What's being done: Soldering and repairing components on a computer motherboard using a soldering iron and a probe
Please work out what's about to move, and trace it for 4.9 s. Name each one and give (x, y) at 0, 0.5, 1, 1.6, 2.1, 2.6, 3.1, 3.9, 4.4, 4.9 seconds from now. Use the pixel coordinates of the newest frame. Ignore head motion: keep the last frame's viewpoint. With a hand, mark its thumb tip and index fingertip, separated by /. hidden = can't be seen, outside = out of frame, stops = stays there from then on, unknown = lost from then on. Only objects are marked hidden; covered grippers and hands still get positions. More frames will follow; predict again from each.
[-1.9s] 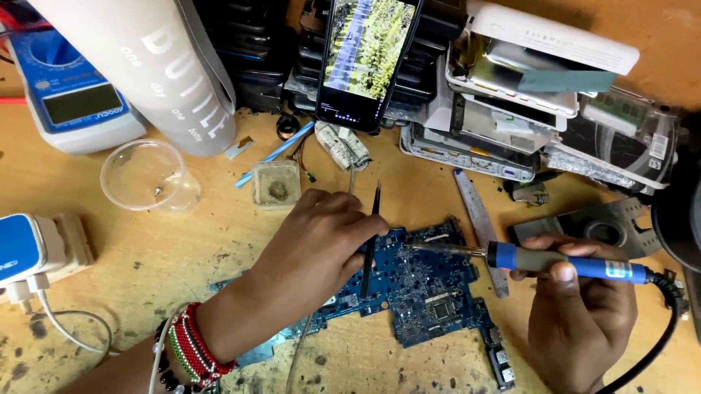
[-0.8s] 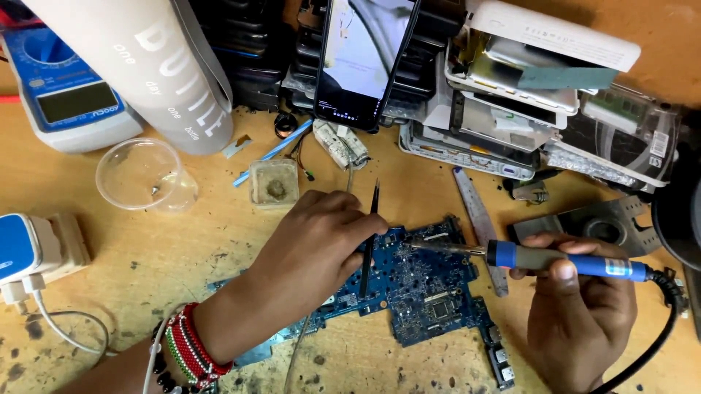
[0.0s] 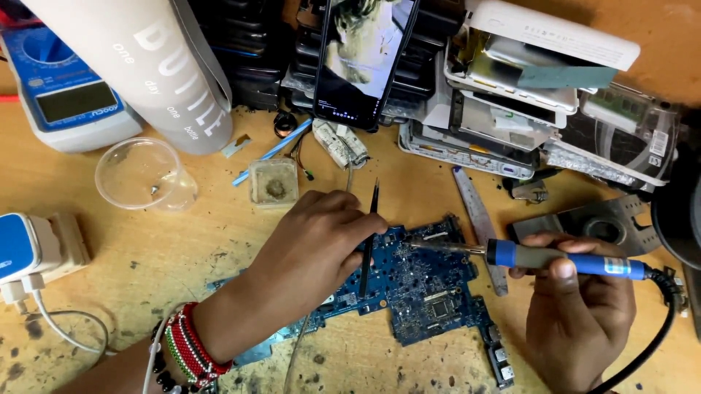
blue and grey soldering iron: (535, 258) (535, 259) (540, 264) (532, 280) (530, 280) (525, 290) (525, 294) (524, 294) (541, 286) (548, 283)
right hand: (562, 259)/(561, 250) (561, 261)/(562, 249) (570, 271)/(574, 261) (556, 287)/(569, 278) (552, 289)/(567, 280) (545, 298)/(562, 288) (541, 303)/(561, 293) (545, 303)/(560, 291) (559, 296)/(584, 292) (565, 294)/(591, 287)

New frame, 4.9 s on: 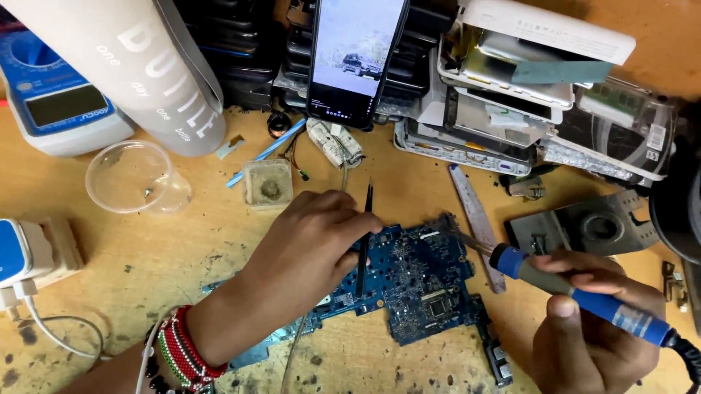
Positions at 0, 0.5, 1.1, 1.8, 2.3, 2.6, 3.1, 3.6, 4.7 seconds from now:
blue and grey soldering iron: (544, 280) (549, 284) (546, 283) (553, 295) (553, 292) (545, 292) (537, 290) stops
right hand: (562, 291)/(588, 284) (568, 291)/(592, 291) (565, 294)/(588, 289) (573, 306)/(598, 304) (574, 300)/(604, 300) (560, 295)/(593, 296) (553, 294)/(584, 294) (550, 293)/(578, 291) (542, 291)/(574, 289)

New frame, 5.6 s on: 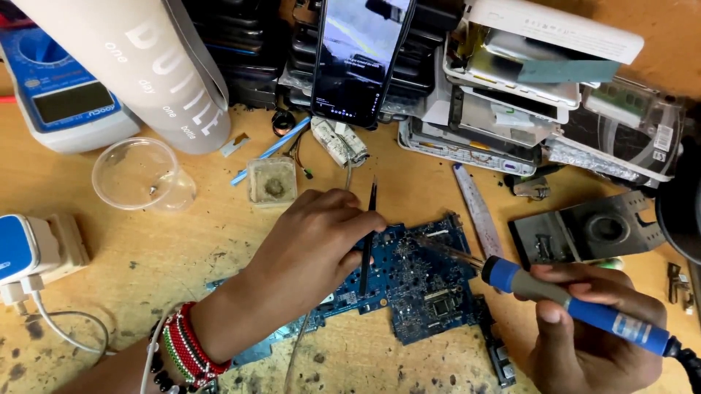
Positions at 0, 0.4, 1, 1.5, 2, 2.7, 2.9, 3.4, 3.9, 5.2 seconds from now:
right hand: (549, 291)/(583, 289) (544, 291)/(582, 292) (541, 292)/(574, 288) (537, 293)/(569, 289) stops

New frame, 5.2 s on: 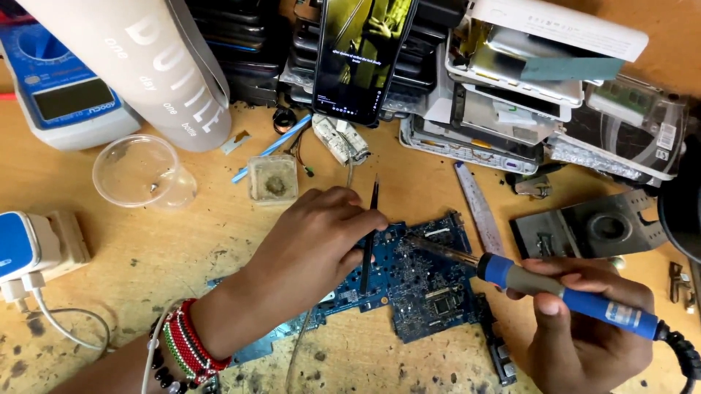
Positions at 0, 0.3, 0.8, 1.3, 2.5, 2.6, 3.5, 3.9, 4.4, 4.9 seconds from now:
right hand: (545, 290)/(570, 283) (548, 289)/(575, 279) (548, 290)/(571, 283) (541, 288)/(564, 281) (546, 291)/(567, 284) (546, 291)/(570, 284) (545, 293)/(569, 285) (545, 292)/(569, 285) (547, 295)/(570, 285) (544, 299)/(555, 288)

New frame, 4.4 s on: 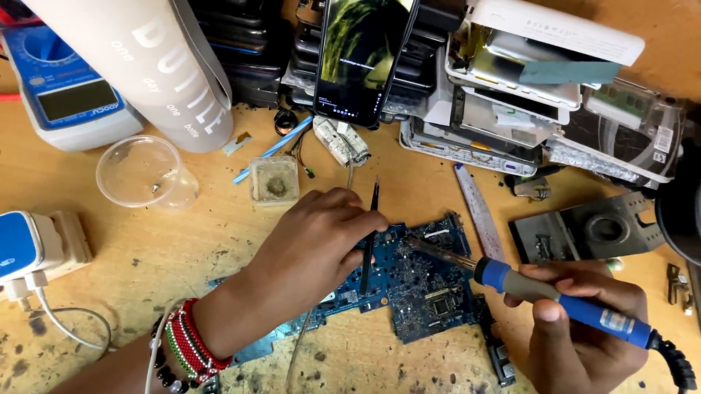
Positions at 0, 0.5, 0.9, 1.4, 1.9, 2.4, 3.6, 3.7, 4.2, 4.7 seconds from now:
blue and grey soldering iron: (528, 289) (527, 292) (524, 289) (551, 273) (544, 269) (541, 271) stops
right hand: (545, 296)/(567, 286) (542, 300)/(553, 289) (553, 291)/(542, 278) (584, 277)/(583, 268) (563, 272)/(586, 266) (555, 275)/(590, 272) (557, 271)/(598, 267) stops

